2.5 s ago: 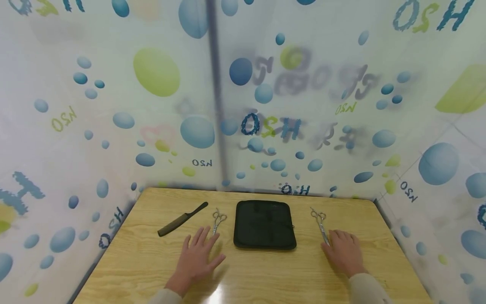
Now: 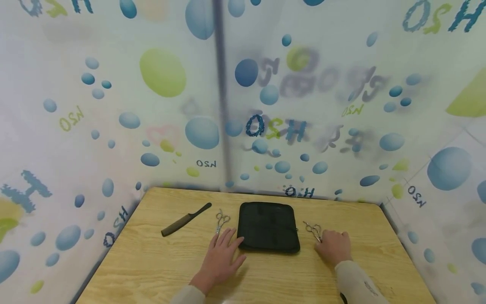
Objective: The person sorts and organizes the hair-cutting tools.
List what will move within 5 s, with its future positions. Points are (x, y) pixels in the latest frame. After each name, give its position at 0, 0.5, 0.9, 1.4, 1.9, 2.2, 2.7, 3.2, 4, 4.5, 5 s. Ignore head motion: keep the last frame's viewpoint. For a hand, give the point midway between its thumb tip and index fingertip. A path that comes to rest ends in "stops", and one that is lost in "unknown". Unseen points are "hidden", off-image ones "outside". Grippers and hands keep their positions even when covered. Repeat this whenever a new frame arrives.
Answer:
silver thinning scissors: (318, 237) (320, 237) (319, 237) (315, 237) (296, 233) (280, 238) (271, 248) (267, 253) (262, 249) (253, 241) (246, 235)
left hand: (241, 247) (243, 249) (243, 250) (245, 251) (252, 248) (258, 243) (262, 245) (259, 250) (253, 249) (243, 243) (238, 237)
right hand: (319, 246) (321, 247) (320, 247) (317, 247) (298, 241) (282, 243) (271, 247) (266, 252) (266, 246) (288, 232) (285, 234)

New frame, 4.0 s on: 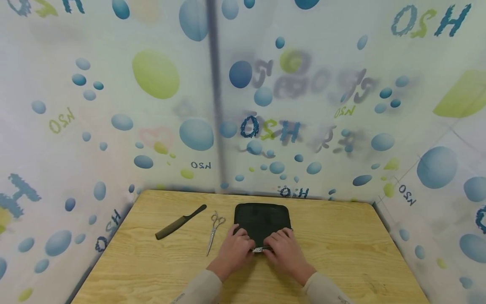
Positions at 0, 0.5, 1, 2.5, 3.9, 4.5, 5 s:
silver thinning scissors: (257, 250) (249, 242) (242, 236) (231, 230) (236, 234) (238, 232) (244, 231)
black tool case: (263, 227) (263, 227) (262, 229) (265, 247) stops
left hand: (248, 250) (239, 244) (234, 238) (222, 230) (227, 236) (231, 235) (237, 234)
right hand: (261, 247) (283, 232) (280, 234) (283, 252) (283, 257) unknown

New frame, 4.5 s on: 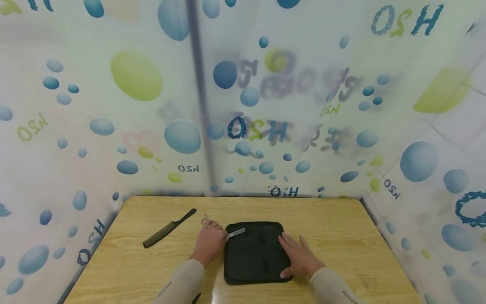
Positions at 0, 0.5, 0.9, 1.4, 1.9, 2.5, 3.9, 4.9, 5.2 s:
silver thinning scissors: (229, 235) (235, 234) (238, 232) (240, 232) (239, 231) (241, 231) (243, 230) (249, 229) (250, 229)
left hand: (222, 239) (228, 237) (229, 235) (230, 233) (222, 235) (225, 235) (226, 234) (232, 233) (233, 233)

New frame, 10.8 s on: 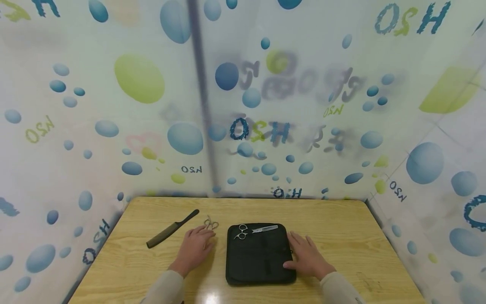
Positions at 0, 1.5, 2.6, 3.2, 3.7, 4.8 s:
silver pointed hair-cutting scissors: (209, 228) (207, 238) stops
left hand: (210, 240) (203, 242) (200, 245) (200, 249) (197, 246) (201, 243)

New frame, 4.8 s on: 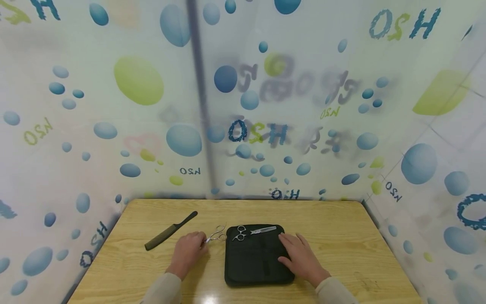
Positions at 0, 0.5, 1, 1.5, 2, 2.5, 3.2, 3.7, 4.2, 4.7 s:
silver pointed hair-cutting scissors: (207, 241) (231, 245) (250, 250) (259, 254) (260, 257) (270, 251) (280, 248) (285, 246) stops
left hand: (200, 244) (221, 247) (242, 251) (253, 253) (254, 256) (238, 245) (224, 251) (229, 258) (230, 265) (230, 265)
right hand: (274, 247) (264, 247) (257, 252) (258, 255) (259, 257) (270, 251) (280, 249) (285, 248) stops

